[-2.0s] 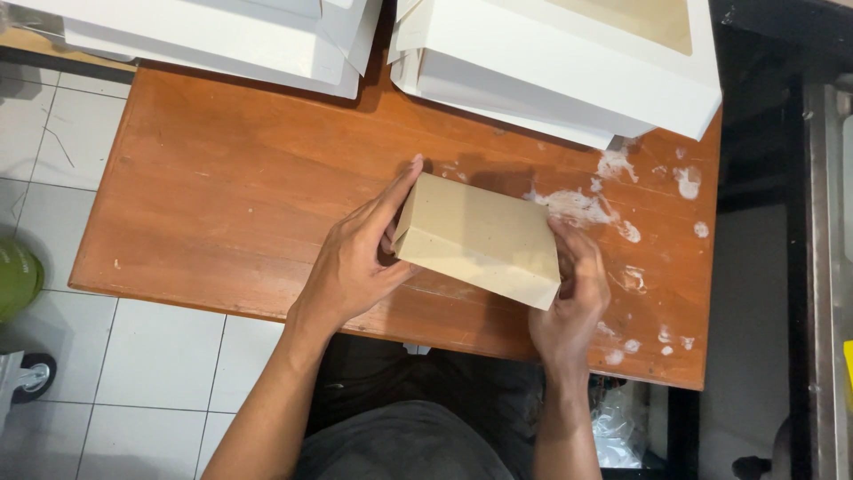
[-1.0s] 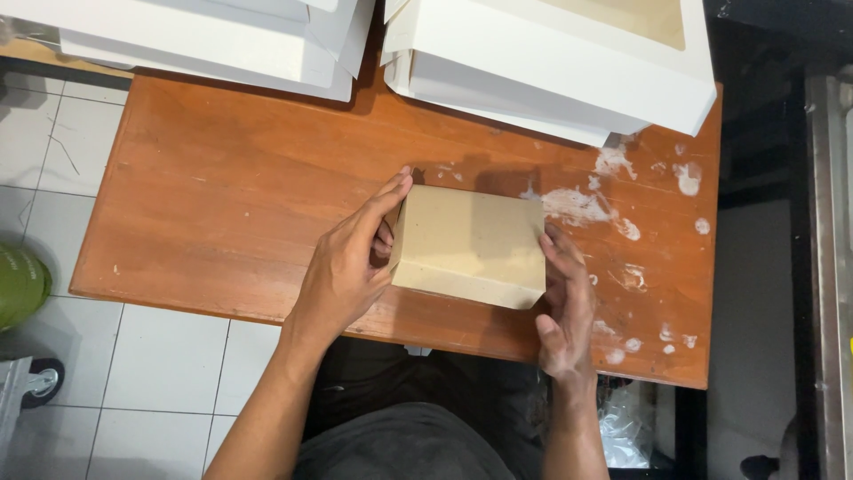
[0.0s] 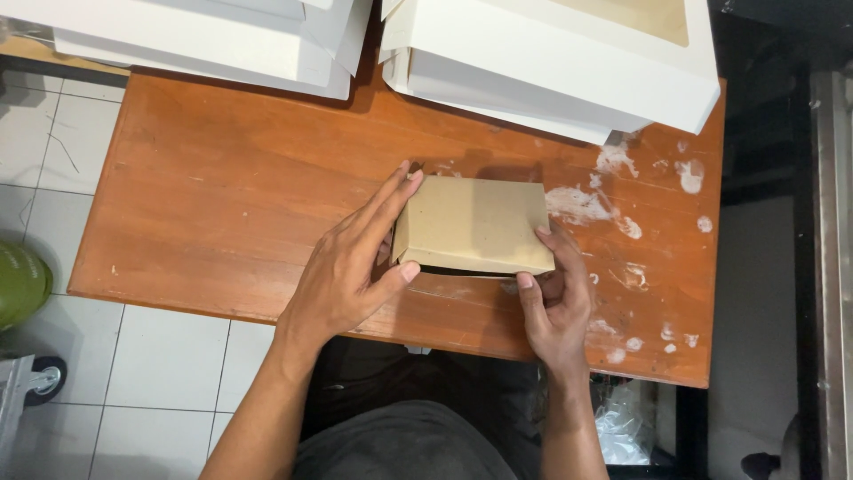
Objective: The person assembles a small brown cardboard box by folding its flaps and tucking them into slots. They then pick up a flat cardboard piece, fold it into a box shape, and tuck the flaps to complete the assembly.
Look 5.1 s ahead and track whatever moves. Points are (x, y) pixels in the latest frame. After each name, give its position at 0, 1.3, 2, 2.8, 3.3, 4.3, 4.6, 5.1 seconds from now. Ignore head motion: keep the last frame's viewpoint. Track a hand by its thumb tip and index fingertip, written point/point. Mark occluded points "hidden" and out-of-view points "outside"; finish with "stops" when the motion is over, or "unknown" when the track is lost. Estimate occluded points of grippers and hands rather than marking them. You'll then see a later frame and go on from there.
left hand: (421, 272)/(421, 181) (382, 253)/(411, 186) (369, 261)/(407, 177) (385, 264)/(414, 173) (434, 287)/(412, 173) (423, 289)/(400, 179) (407, 266)/(406, 188) (405, 252)/(413, 203)
right hand: (530, 274)/(545, 237) (514, 280)/(537, 232) (486, 296)/(509, 243) (488, 282)/(509, 241) (483, 271)/(508, 234) (455, 260)/(483, 220) (453, 262)/(483, 221) (459, 258)/(482, 217)

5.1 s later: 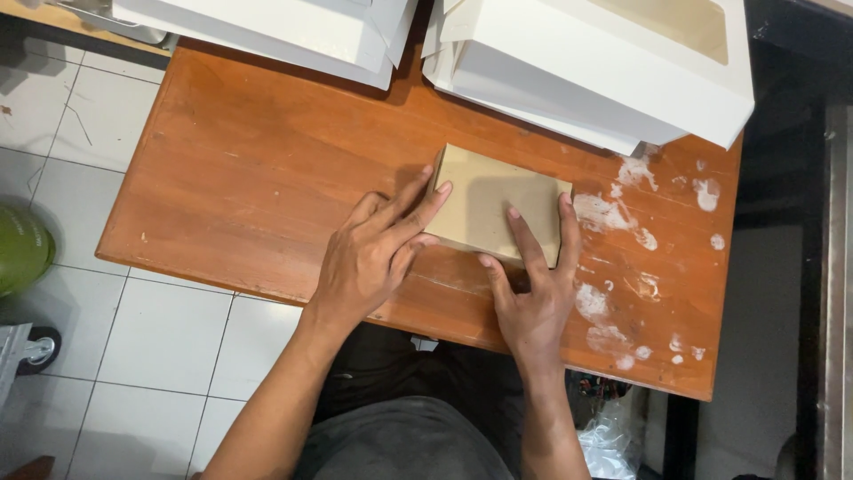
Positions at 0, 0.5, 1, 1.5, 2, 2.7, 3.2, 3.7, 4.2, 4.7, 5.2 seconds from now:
small brown cardboard box: (498, 205) (499, 203) (509, 206) (515, 208) (517, 210) (517, 205) (514, 209) (514, 208) (509, 208) (489, 195) (492, 200)
left hand: (435, 239)/(448, 192) (434, 231)/(453, 201) (438, 231)/(462, 199) (452, 229)/(477, 219) (459, 225)/(452, 187) (481, 235)/(498, 210) (467, 230)/(489, 221) (503, 248)/(516, 245) (492, 241)/(498, 242) (469, 234)/(479, 206) (487, 292)/(491, 209)
right hand: (485, 251)/(513, 211) (513, 250)/(515, 210) (538, 258)/(582, 205) (544, 261)/(545, 222) (544, 264)/(594, 209) (545, 258)/(556, 224) (548, 258)/(538, 241) (526, 253)/(528, 244) (582, 223)/(580, 187) (538, 229)/(544, 231) (539, 213)/(535, 204)

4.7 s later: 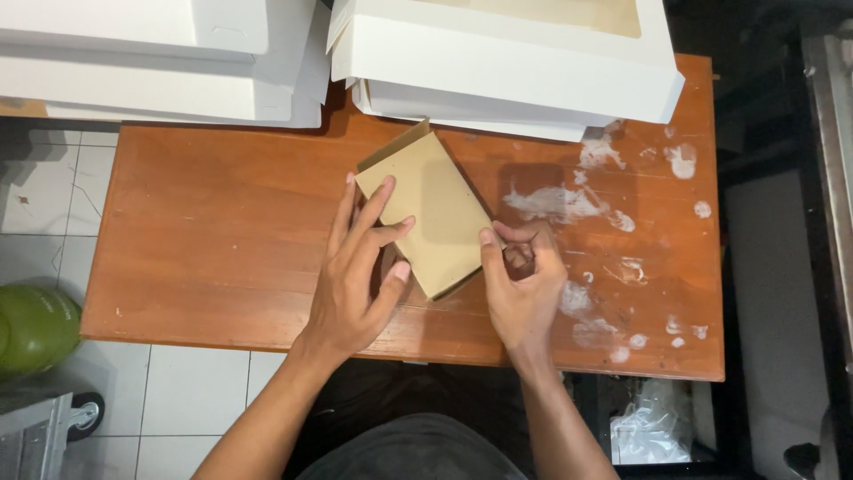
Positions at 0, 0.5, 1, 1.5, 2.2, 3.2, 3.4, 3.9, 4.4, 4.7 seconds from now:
small brown cardboard box: (428, 212) (430, 217) (430, 215) (432, 215) (429, 219) (433, 222) (432, 221) (438, 222) (438, 227) (445, 224)
left hand: (405, 258)/(413, 227) (444, 309)/(422, 230) (443, 312)/(420, 235) (442, 310)/(422, 231) (439, 314)/(418, 236) (442, 317)/(418, 242) (440, 318)/(417, 241) (433, 321)/(412, 234) (410, 263)/(372, 175) (411, 268)/(382, 180)
right hand: (490, 235)/(499, 235) (481, 221)/(478, 212) (471, 200)/(470, 202) (447, 163)/(479, 197) (441, 142)/(465, 182) (488, 251)/(518, 289) (495, 257)/(499, 262) (480, 286)/(496, 236) (503, 277)/(515, 257) (469, 296)/(525, 239)

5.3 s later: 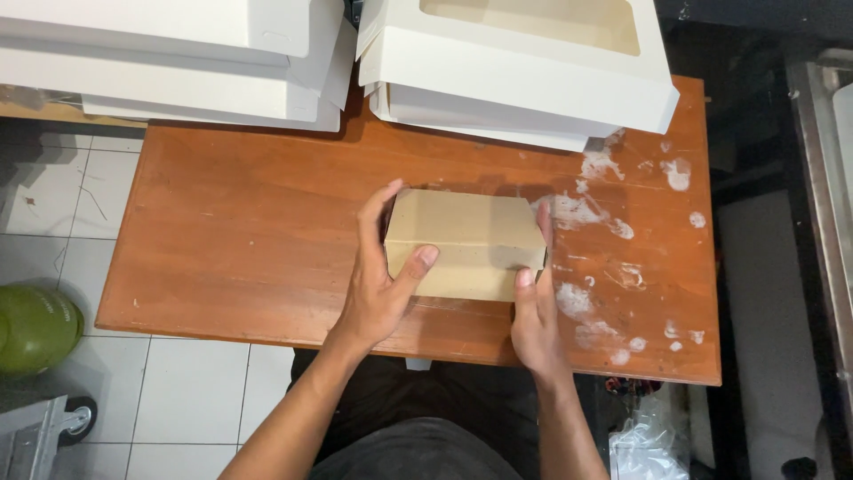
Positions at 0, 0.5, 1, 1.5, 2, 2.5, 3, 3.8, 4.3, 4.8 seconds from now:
small brown cardboard box: (465, 245) (464, 246) (489, 259) (494, 264) (496, 261) (496, 259) (498, 250) (487, 225) (475, 226) (477, 227)
left hand: (432, 249)/(395, 184) (432, 245)/(424, 216) (514, 333)/(472, 212) (506, 338)/(482, 239) (500, 327)/(458, 256) (480, 317)/(421, 282) (465, 304)/(462, 223) (430, 229)/(447, 180) (388, 256)/(428, 226) (396, 247)/(426, 233)
right hand: (526, 263)/(543, 208) (535, 251)/(519, 230) (572, 239)/(550, 229) (573, 235)/(549, 227) (574, 235)/(547, 226) (580, 238)/(551, 229) (586, 260)/(571, 246) (540, 242)/(549, 223) (516, 285)/(521, 254) (520, 283)/(523, 255)

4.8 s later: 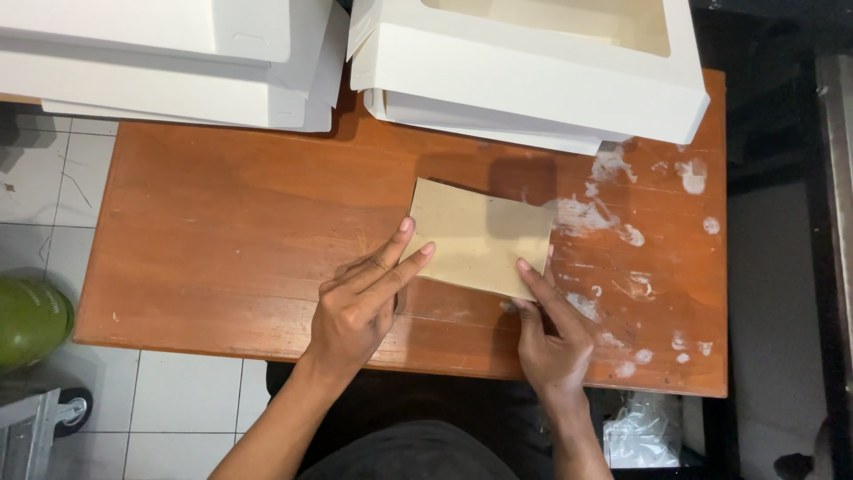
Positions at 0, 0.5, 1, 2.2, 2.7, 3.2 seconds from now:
small brown cardboard box: (478, 239) (478, 236) (483, 247) (464, 243) (465, 250) (487, 262)
left hand: (391, 261)/(423, 248) (443, 278)/(452, 255) (456, 298)/(431, 224) (454, 342)/(428, 233) (417, 281)/(420, 230) (442, 286)/(446, 257)
right hand: (522, 295)/(526, 268) (523, 300)/(553, 266) (498, 338)/(500, 290) (408, 328)/(443, 266) (436, 306)/(447, 291) (465, 326)/(477, 314)

